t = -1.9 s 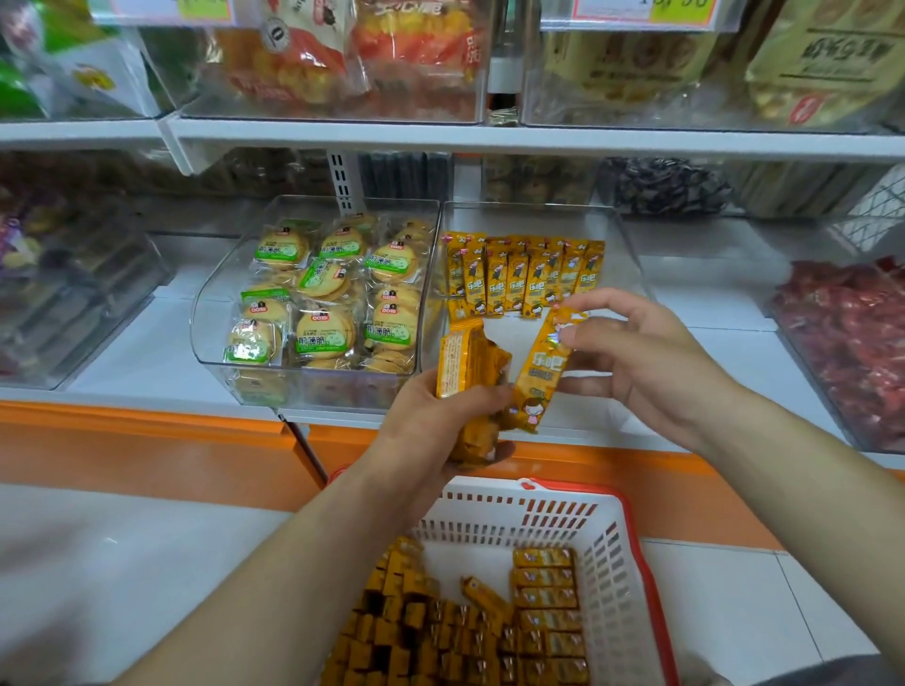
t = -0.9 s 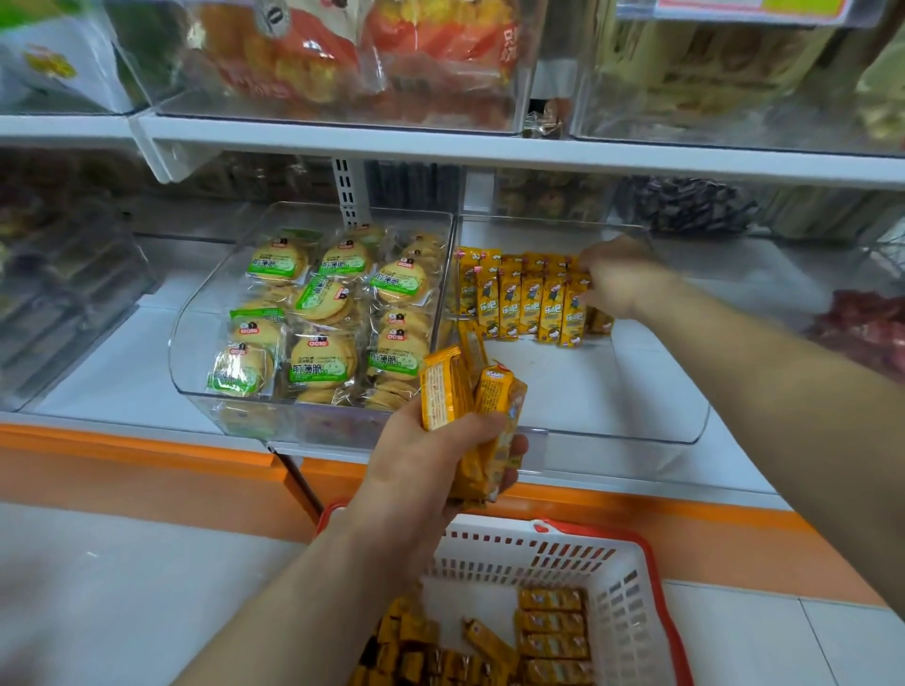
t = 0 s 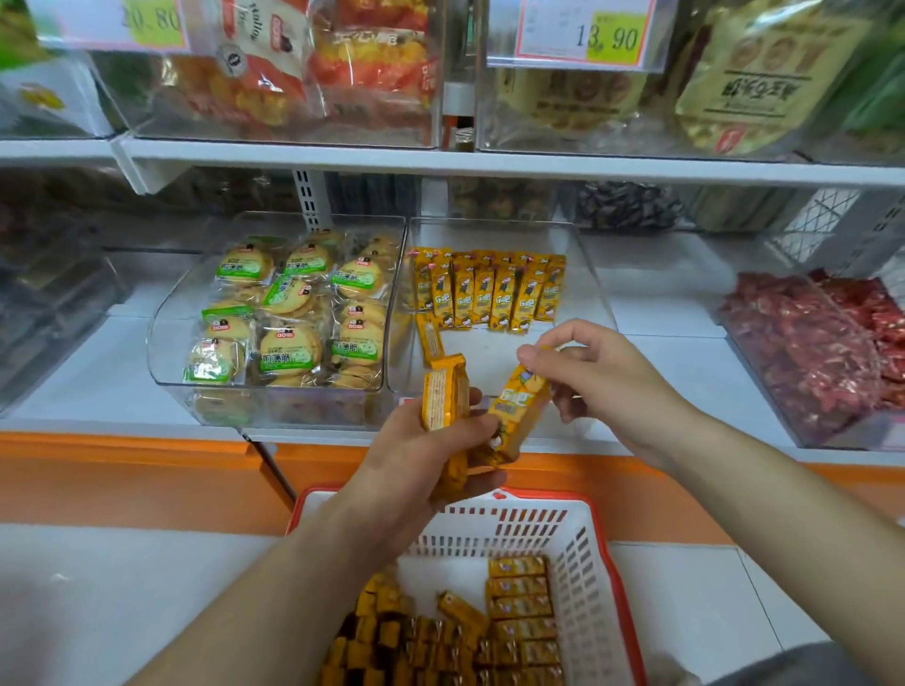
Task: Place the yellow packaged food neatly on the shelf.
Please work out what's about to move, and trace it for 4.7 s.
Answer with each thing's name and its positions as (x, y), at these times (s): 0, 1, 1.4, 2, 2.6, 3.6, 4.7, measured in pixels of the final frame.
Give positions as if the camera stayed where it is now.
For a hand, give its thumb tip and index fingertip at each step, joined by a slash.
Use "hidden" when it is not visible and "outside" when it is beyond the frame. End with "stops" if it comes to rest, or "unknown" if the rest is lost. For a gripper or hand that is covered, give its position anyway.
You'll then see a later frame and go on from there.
yellow snack packet: (518, 406) (542, 326) (549, 297) (537, 300) (538, 292) stops
yellow snack packet: (445, 413) (428, 372) (437, 369) (448, 372) (463, 378) (587, 274) (554, 295)
left hand: (497, 422)/(488, 399) (463, 370)/(426, 345) (442, 352)/(440, 342) (450, 355)/(450, 346) (450, 350)/(468, 361) (531, 295)/(522, 250) (510, 276)/(510, 245)
right hand: (515, 349)/(526, 357) (561, 324)/(566, 293) (552, 285)/(550, 263) (536, 281)/(539, 266) (510, 328)/(496, 304) (586, 268)/(591, 241) (551, 295)/(558, 272)

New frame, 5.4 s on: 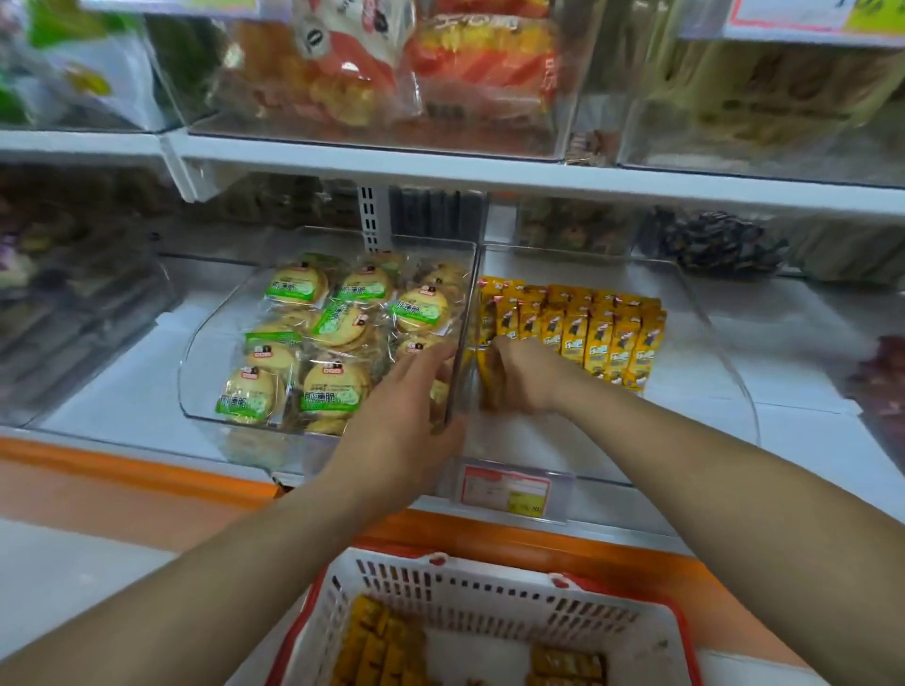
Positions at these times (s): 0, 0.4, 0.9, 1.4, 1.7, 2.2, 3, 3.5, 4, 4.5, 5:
yellow snack packet: (489, 375) (490, 336) stops
yellow snack packet: hidden hidden hidden hidden hidden hidden hidden hidden (550, 682) (591, 619) (641, 681)
yellow snack packet: outside outside outside outside outside outside outside outside (522, 679) (539, 592) (551, 618)
yellow snack packet: hidden hidden hidden hidden hidden hidden outside (436, 678) (439, 658) (494, 649) (485, 624)
left hand: (461, 413)/(458, 340) (462, 416)/(454, 336) (461, 414)/(453, 334) (462, 417)/(452, 336) (458, 394)/(442, 341) outside/(408, 668) outside/(437, 662) (452, 685)/(432, 655) (452, 657)/(433, 638) (524, 664)/(504, 596) (556, 581)/(543, 537)
right hand: (482, 399)/(496, 376) (486, 295)/(495, 300) (490, 329)/(492, 302) (486, 315)/(500, 298) (502, 336)/(512, 322) outside/(523, 679) outside outside/(507, 683) outside/(531, 657) (532, 626)/(531, 574) (564, 682)/(556, 589)

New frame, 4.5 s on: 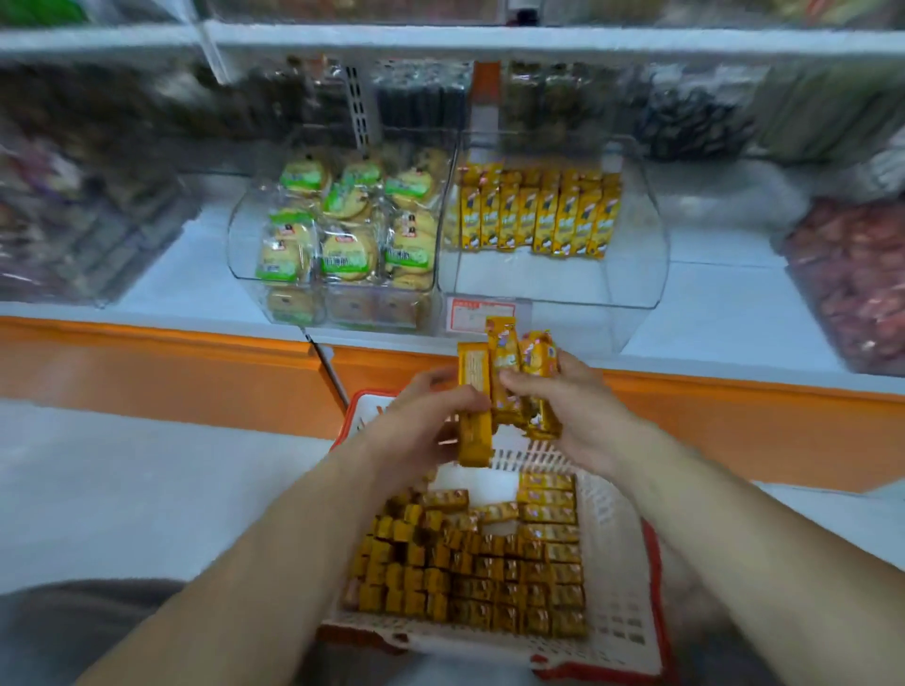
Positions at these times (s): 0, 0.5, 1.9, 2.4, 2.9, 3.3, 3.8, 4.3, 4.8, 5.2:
yellow snack packet: (539, 383) (549, 365) (471, 223) (471, 227) (468, 219) stops
yellow snack packet: (503, 368) (498, 338) (398, 246) (405, 246) (415, 256) (467, 282) (531, 262) (487, 222) (488, 225) (484, 215)
yellow snack packet: hidden hidden hidden hidden hidden hidden (465, 302) (432, 272) (430, 274) (485, 285)
yellow snack packet: (474, 403) (459, 352) (357, 243) (367, 243) (373, 249) (428, 276) (430, 287) (395, 258) (391, 264) (448, 280)
left hand: (491, 403)/(481, 378) (502, 322)/(495, 303) (411, 234)/(386, 202) (417, 237)/(394, 206) (423, 237)/(400, 209) (484, 271)/(471, 248) (471, 276)/(473, 266) (439, 249)/(432, 237) (433, 246)/(424, 235) (493, 270)/(490, 255)
right hand: (497, 383)/(499, 362) (500, 354)/(502, 328) (469, 211)/(480, 191) (473, 237)/(484, 221) (477, 227)/(491, 225) (463, 294)/(479, 235) (531, 251)/(543, 228) (485, 223)/(498, 197) (493, 217)/(510, 209) (480, 235)/(482, 246)

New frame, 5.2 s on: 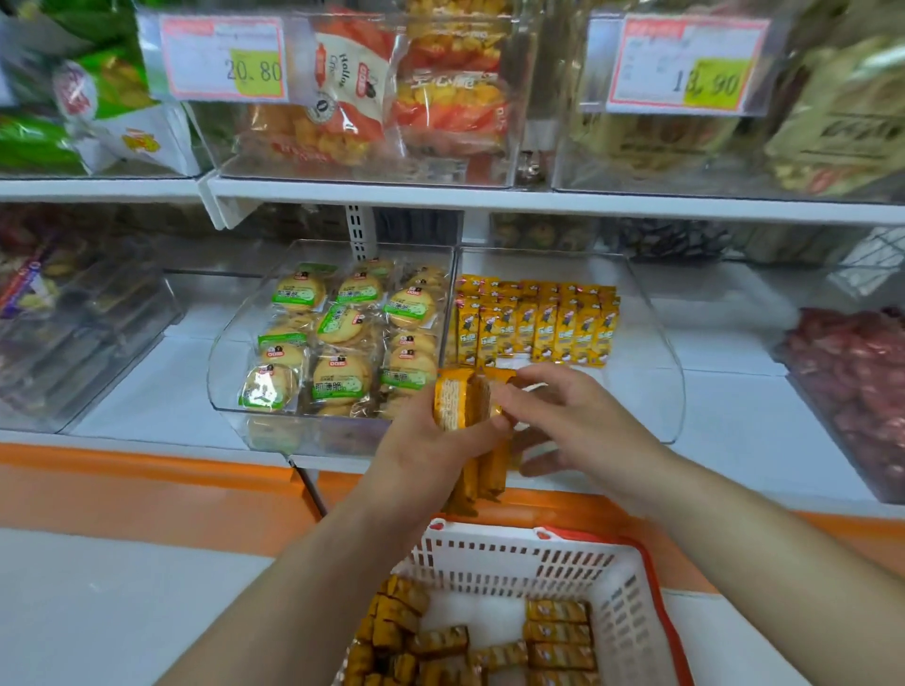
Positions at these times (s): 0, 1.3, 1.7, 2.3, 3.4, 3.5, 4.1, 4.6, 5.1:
yellow snack packet: (495, 429) (526, 333) (509, 337) stops
yellow snack packet: (455, 429) (424, 418) (408, 412) (456, 418) (548, 331) (540, 333) (532, 343) stops
yellow snack packet: hidden hidden hidden hidden hidden hidden hidden (572, 650) (549, 614)
left hand: (506, 418)/(501, 399) (454, 394)/(425, 378) (426, 374)/(412, 364) (460, 386)/(474, 380) (471, 399)/(432, 374) (479, 419)/(442, 392) (470, 406)/(435, 365) (459, 653)/(438, 616) (458, 634)/(451, 613)
right hand: (491, 385)/(491, 388) (527, 332)/(539, 304) (511, 332)/(519, 309) (526, 362)/(501, 340) (550, 323)/(552, 297) (541, 322)/(546, 299) (543, 339)/(551, 318) (556, 665)/(557, 638) (553, 648)/(548, 599)

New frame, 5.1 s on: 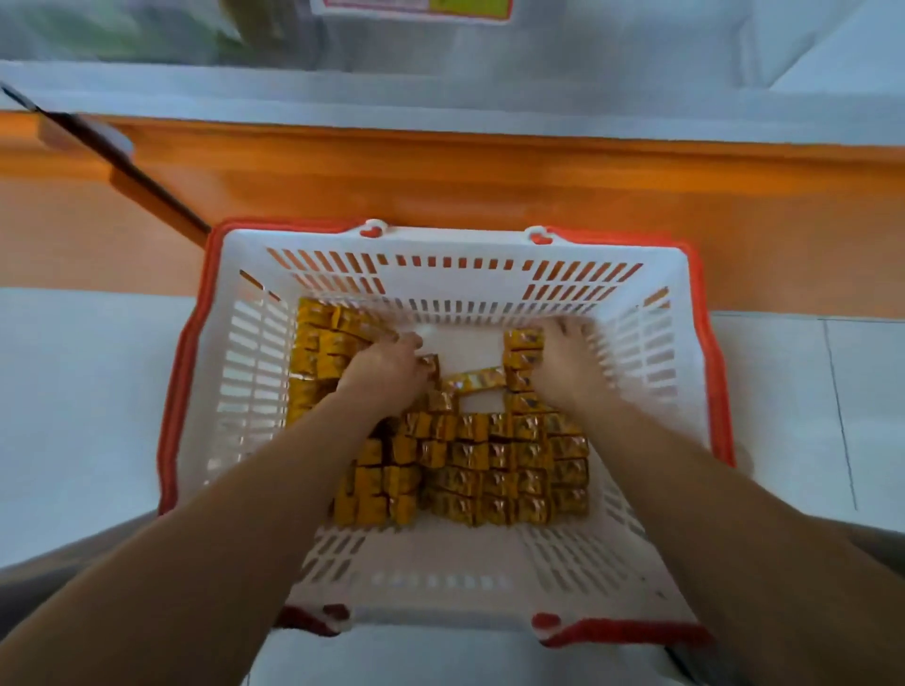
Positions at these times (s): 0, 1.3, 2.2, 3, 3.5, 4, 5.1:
yellow snack packet: (534, 339) (526, 323) hidden hidden outside outside outside
yellow snack packet: (532, 361) (496, 338) hidden hidden hidden hidden outside
yellow snack packet: (423, 368) (446, 342) hidden hidden hidden hidden hidden
left hand: (424, 364)/(417, 344) (448, 302)/(430, 316) unknown
right hand: (536, 372)/(535, 325) (488, 334)/(492, 325) unknown

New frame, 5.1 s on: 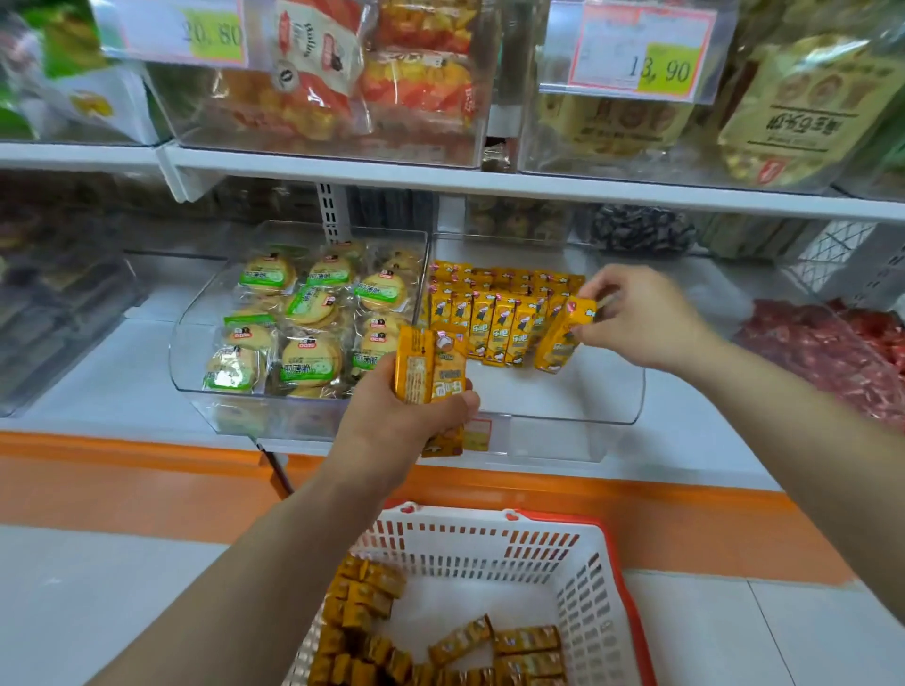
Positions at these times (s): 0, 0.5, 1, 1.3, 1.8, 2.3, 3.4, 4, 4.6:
yellow snack packet: (563, 334) (544, 328) stops
yellow snack packet: (447, 390) (436, 382) (450, 389) (455, 402) (554, 445) (527, 460) (571, 332) (586, 334) (586, 334)
yellow snack packet: (413, 375) (404, 371) (418, 378) (423, 390) (489, 445) (457, 406) (459, 396) (499, 436) (522, 431)
left hand: (474, 398)/(454, 372) (461, 390)/(437, 364) (476, 398)/(450, 371) (481, 414)/(460, 387) (520, 444)/(525, 430) (509, 416)/(491, 389) (479, 396)/(478, 380) (519, 445)/(515, 416) (520, 426)/(501, 397)
right hand: (571, 338)/(582, 313) (547, 316)/(553, 291) (548, 318)/(550, 292) (524, 361)/(532, 353) (548, 421)/(546, 395) (512, 462)/(502, 376) (587, 312)/(578, 306) (542, 420)/(528, 389) (528, 473)/(541, 425)

